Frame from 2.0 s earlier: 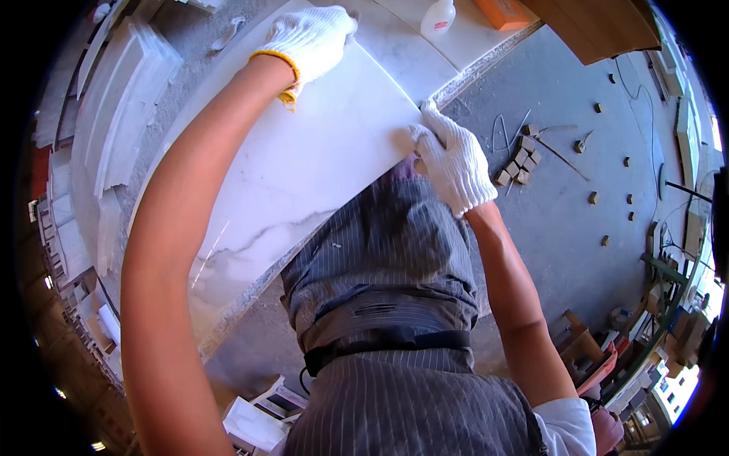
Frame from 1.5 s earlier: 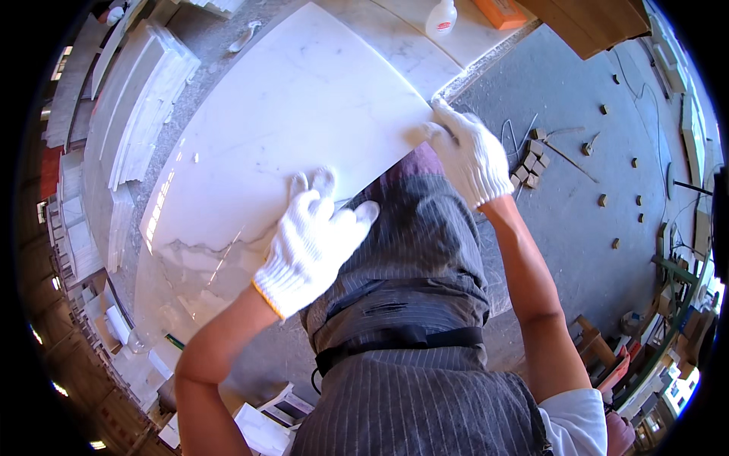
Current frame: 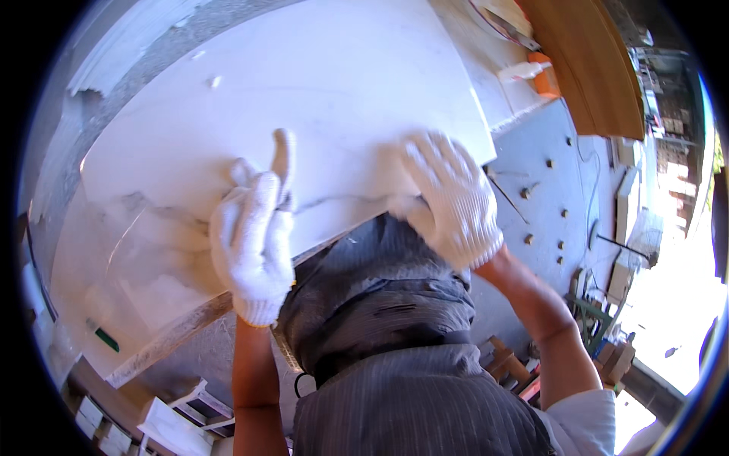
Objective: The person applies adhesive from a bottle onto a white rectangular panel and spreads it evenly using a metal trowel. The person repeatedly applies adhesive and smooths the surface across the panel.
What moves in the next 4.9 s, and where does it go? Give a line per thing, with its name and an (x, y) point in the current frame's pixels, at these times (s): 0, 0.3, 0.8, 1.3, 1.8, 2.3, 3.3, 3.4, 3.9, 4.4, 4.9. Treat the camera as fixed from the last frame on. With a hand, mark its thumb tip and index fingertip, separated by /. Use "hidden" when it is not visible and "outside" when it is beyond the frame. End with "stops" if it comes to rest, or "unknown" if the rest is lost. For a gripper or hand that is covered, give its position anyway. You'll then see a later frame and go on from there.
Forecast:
spare white knit glove: (260, 182) (257, 186) (261, 177) (258, 177) (205, 158) (232, 185) stops
flat metal scraper blade: (510, 30) (510, 30) (510, 30) (510, 30) (510, 30) (510, 30) (510, 30) (510, 30) (510, 30) (510, 30) (523, 41)
left hand: (283, 211)/(267, 177) (286, 217)/(270, 182) (282, 212)/(269, 179) (283, 208)/(268, 175) (226, 182)/(217, 134) (255, 232)/(231, 192) (289, 228)/(283, 208) (288, 230)/(282, 210) (289, 231)/(277, 207) (303, 265)/(292, 248) (340, 179)/(344, 151)
right hand: (395, 202)/(413, 151) (391, 234)/(406, 180) (409, 203)/(412, 150) (433, 101)/(440, 65) (439, 166)/(439, 124) (437, 111)/(441, 80) (376, 300)/(370, 291) (371, 299)/(365, 285) (361, 286)/(348, 270) (531, 177)/(541, 153) (526, 44)/(521, 41)

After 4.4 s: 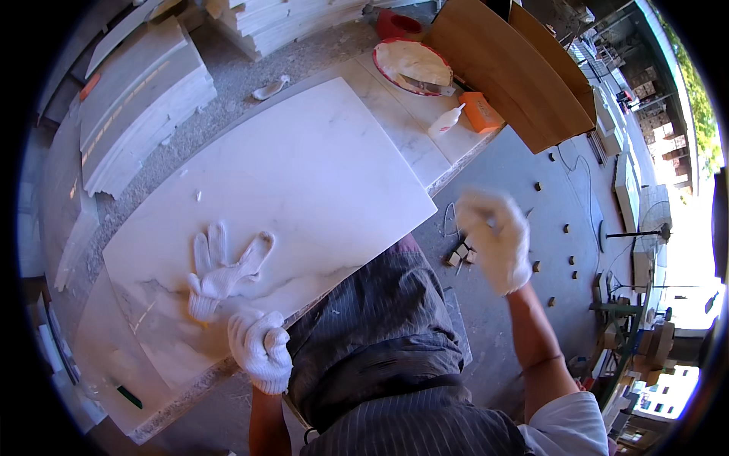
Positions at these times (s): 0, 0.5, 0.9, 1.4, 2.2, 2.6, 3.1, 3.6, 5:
flat metal scraper blade: (433, 87) (438, 89) (472, 69) (358, 223) (344, 245) (307, 243) (325, 256) (330, 260) (333, 251)
flat metal scraper blade: (410, 82) (410, 82) (410, 82) (410, 82) (410, 82) (410, 82) (382, 151) (348, 238) (322, 276)
left hand: (280, 328)/(272, 317) (303, 260)/(299, 237) (300, 260)/(296, 239) (380, 261)/(366, 248) (351, 275)/(350, 267) (311, 268)/(319, 266) (322, 288)/(319, 274) stops
right hand: (461, 218)/(465, 193) (445, 90)/(444, 87) (492, 83)/(484, 77) (394, 245)/(382, 225) (375, 274)/(367, 246) (427, 231)/(420, 197) (401, 67)/(398, 58) (372, 254)/(362, 227) (355, 287)/(338, 265)

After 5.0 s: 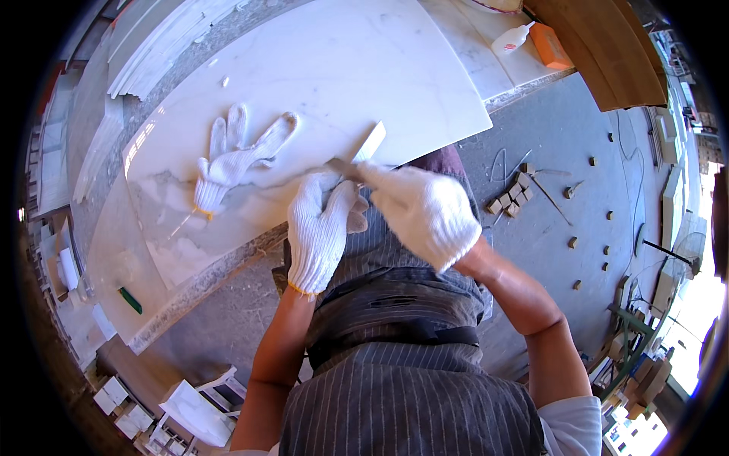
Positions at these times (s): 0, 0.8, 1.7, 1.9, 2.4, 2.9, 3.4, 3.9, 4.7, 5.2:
flat metal scraper blade: (367, 148) (363, 153) (364, 153) (362, 158) (360, 159) (361, 154) (356, 161) (373, 162) stops
flat metal scraper blade: (346, 170) (368, 153) (360, 164) (388, 133) (383, 141) (392, 135) (379, 135) (381, 161) (367, 166) (373, 159)
left hand: (348, 184)/(348, 180) (347, 185)/(348, 182) (347, 186)/(347, 183) (348, 185)/(348, 183) (348, 187)/(346, 182) (347, 179)/(343, 173) (344, 181)/(341, 177) (347, 198)/(354, 176) stops
right hand: (383, 190)/(368, 160) (391, 179)/(383, 149) (399, 186)/(391, 154) (409, 183)/(397, 151) (404, 172)/(397, 142) (409, 165)/(406, 137) (392, 178)/(385, 145) (406, 189)/(397, 162) (403, 202)/(390, 171) (405, 196)/(388, 166)

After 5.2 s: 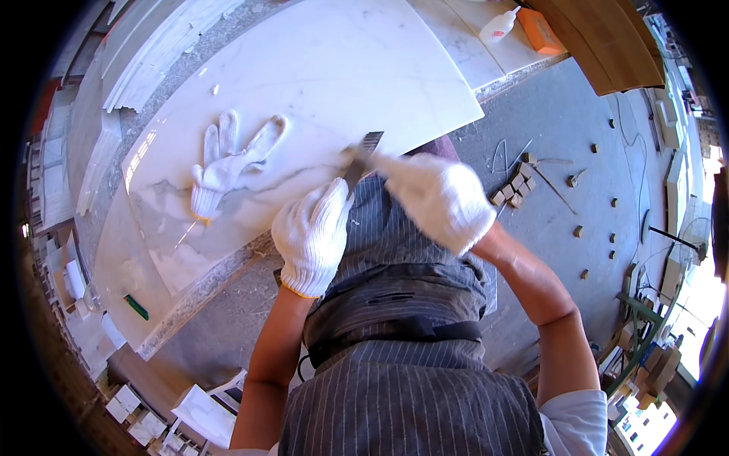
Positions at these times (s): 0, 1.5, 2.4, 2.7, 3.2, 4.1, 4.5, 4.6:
flat metal scraper blade: (361, 160) (355, 159) (335, 158) (332, 158) (336, 154) (385, 170) (394, 165) (411, 156)
flat metal scraper blade: (363, 156) (374, 145) (361, 142) (360, 142) (334, 150) (336, 148) (353, 158) (355, 155)
left hand: (344, 197)/(340, 179) (335, 190)/(328, 179) (318, 179)/(315, 174) (316, 179)/(314, 175) (316, 177)/(316, 173) (336, 191)/(337, 175) (363, 192)/(359, 185) (368, 195)/(363, 184)
right hand: (398, 191)/(379, 163) (389, 186)/(382, 148) (379, 170)/(376, 140) (371, 176)/(369, 148) (357, 182)/(354, 154) (354, 196)/(371, 138) (377, 182)/(372, 164) (394, 170)/(381, 168)

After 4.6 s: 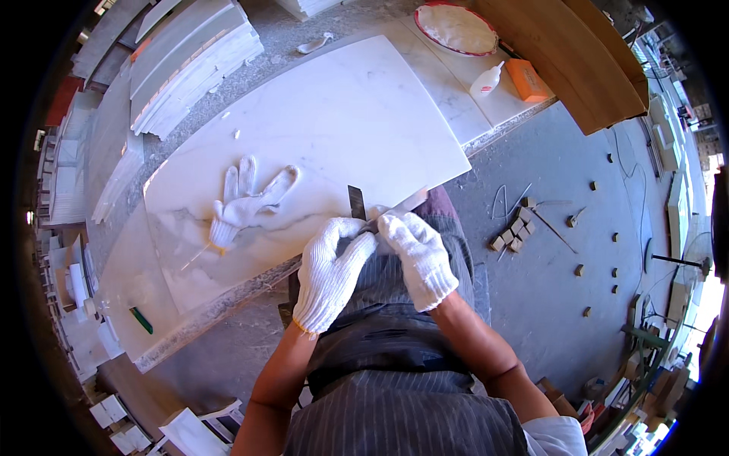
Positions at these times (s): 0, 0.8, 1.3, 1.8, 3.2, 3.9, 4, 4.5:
flat metal scraper blade: (404, 206) (360, 196) (342, 223) (362, 201) (446, 191) (454, 172) (445, 190) (433, 255)
flat metal scraper blade: (357, 204) (348, 218) (356, 209) (350, 214) hidden hidden hidden hidden
left hand: (367, 239)/(362, 230) (341, 239)/(329, 220) (341, 239)/(324, 220) (330, 237)/(337, 221) (422, 40)/(424, 21) (447, 121)/(437, 108) (442, 167)/(438, 165) (387, 171)/(392, 136)
right hand: (388, 218)/(378, 216) (382, 225)/(368, 196) (377, 242)/(361, 211) (385, 242)/(378, 208) (453, 215)/(453, 187) (457, 202)/(468, 168) (445, 212)/(454, 171) (434, 273)/(424, 263)

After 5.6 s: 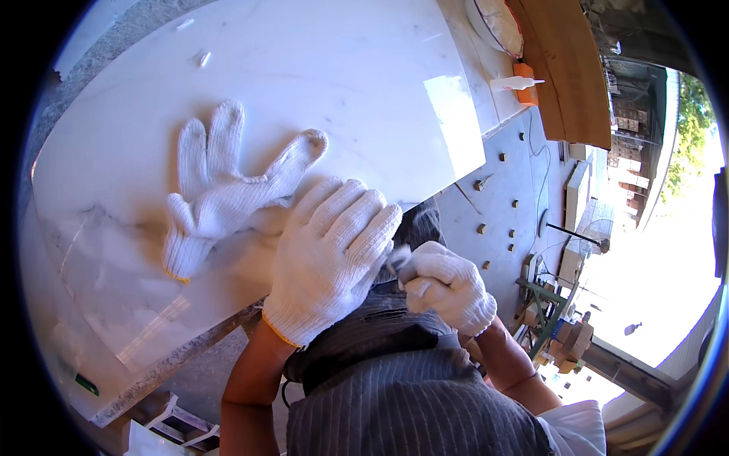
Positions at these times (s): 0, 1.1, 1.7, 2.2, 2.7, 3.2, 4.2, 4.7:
flat metal scraper blade: (398, 259) (424, 99) (402, 104) (406, 98) (403, 101) (406, 114) (406, 115) (410, 119)
left hand: (382, 243)/(395, 210) (367, 230)/(385, 205) (355, 222)/(374, 199) stops
right hand: (410, 283)/(393, 258) (452, 122)/(441, 102) (440, 119)/(423, 101) (444, 116)/(425, 98) (443, 115)/(424, 97) (439, 139)/(424, 117) (439, 137)/(423, 115) (440, 145)/(428, 119)

